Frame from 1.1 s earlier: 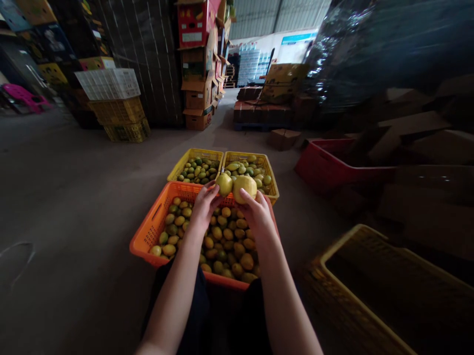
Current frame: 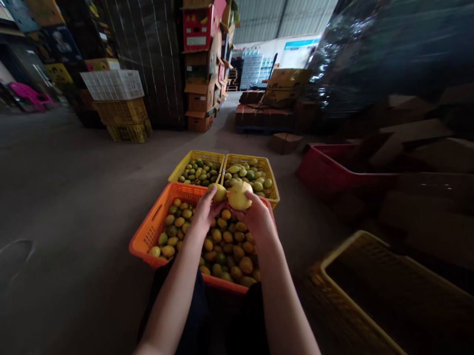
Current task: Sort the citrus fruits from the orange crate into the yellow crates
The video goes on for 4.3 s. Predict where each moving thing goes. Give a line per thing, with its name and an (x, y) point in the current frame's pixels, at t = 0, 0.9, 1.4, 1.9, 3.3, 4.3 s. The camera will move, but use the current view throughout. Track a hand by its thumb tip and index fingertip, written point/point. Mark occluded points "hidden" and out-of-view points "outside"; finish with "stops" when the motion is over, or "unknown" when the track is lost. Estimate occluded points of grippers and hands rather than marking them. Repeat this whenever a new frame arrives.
small yellow-green lemon: (218, 192) (219, 191) (214, 191) (223, 259) hidden hidden
large pale yellow lemon: (240, 196) (244, 196) (245, 199) (258, 209) (244, 174) hidden
left hand: (216, 186)/(220, 188) (231, 198)/(220, 181) (218, 189)/(215, 184) (212, 212)/(214, 223) (188, 206)/(192, 203) (196, 247)/(195, 240)
right hand: (245, 190)/(239, 190) (235, 203)/(251, 188) (237, 198)/(250, 194) (252, 199)/(257, 198) (255, 196)/(252, 198) (258, 209)/(257, 204)

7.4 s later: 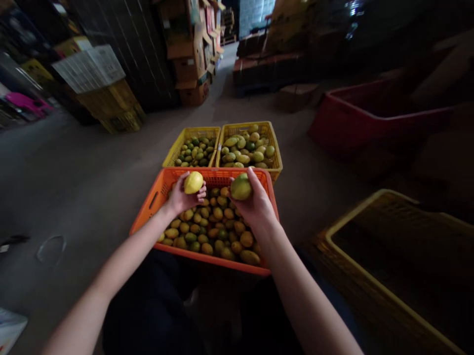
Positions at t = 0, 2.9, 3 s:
large green-yellow lemon: (241, 187) (214, 181) (217, 182)
left hand: (191, 173)/(203, 185) (189, 169)/(191, 165) (193, 170)/(191, 167)
right hand: (248, 168)/(242, 173) (216, 168)/(220, 172) (218, 166)/(224, 172)

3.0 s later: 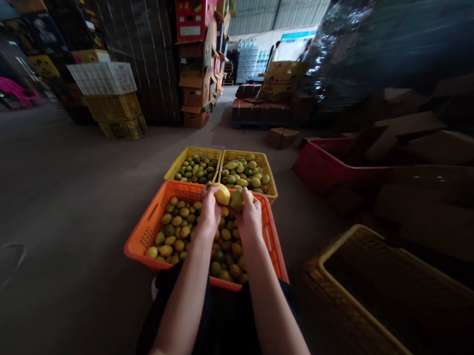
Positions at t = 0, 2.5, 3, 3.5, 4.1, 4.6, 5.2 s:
small bright yellow lemon: (221, 194) (199, 201) (201, 200) (202, 200) (200, 198) stops
large green-yellow lemon: (238, 200) (236, 209) (233, 211) (231, 210) (234, 203) (232, 204) (237, 203)
left hand: (217, 186)/(214, 183) (193, 192)/(196, 190) (195, 194)/(196, 190) (196, 194)/(197, 190) (195, 191)/(198, 190) (195, 186)/(201, 187) (194, 188)/(202, 187)
right hand: (243, 187)/(244, 192) (243, 203)/(237, 199) (238, 205)/(232, 200) (235, 206)/(232, 201) (240, 194)/(236, 194) stops

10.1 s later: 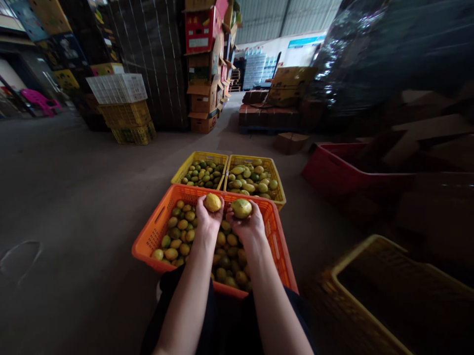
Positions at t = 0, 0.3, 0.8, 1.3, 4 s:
left hand: (205, 195)/(207, 195) (207, 193)/(211, 189) (212, 192)/(214, 193) (213, 191)/(214, 196) (194, 193)/(202, 187)

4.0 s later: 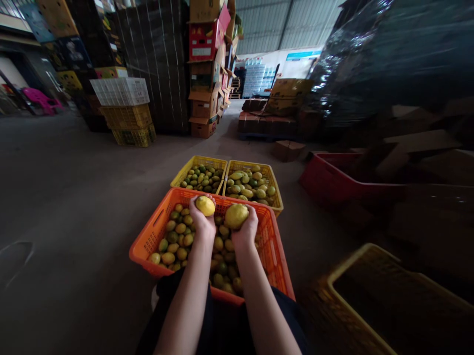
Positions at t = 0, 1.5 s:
small bright yellow lemon: (205, 206) (223, 211)
left hand: (194, 196)/(203, 191) (216, 194)/(228, 191)
right hand: (246, 205)/(240, 206) (273, 203)/(256, 187)

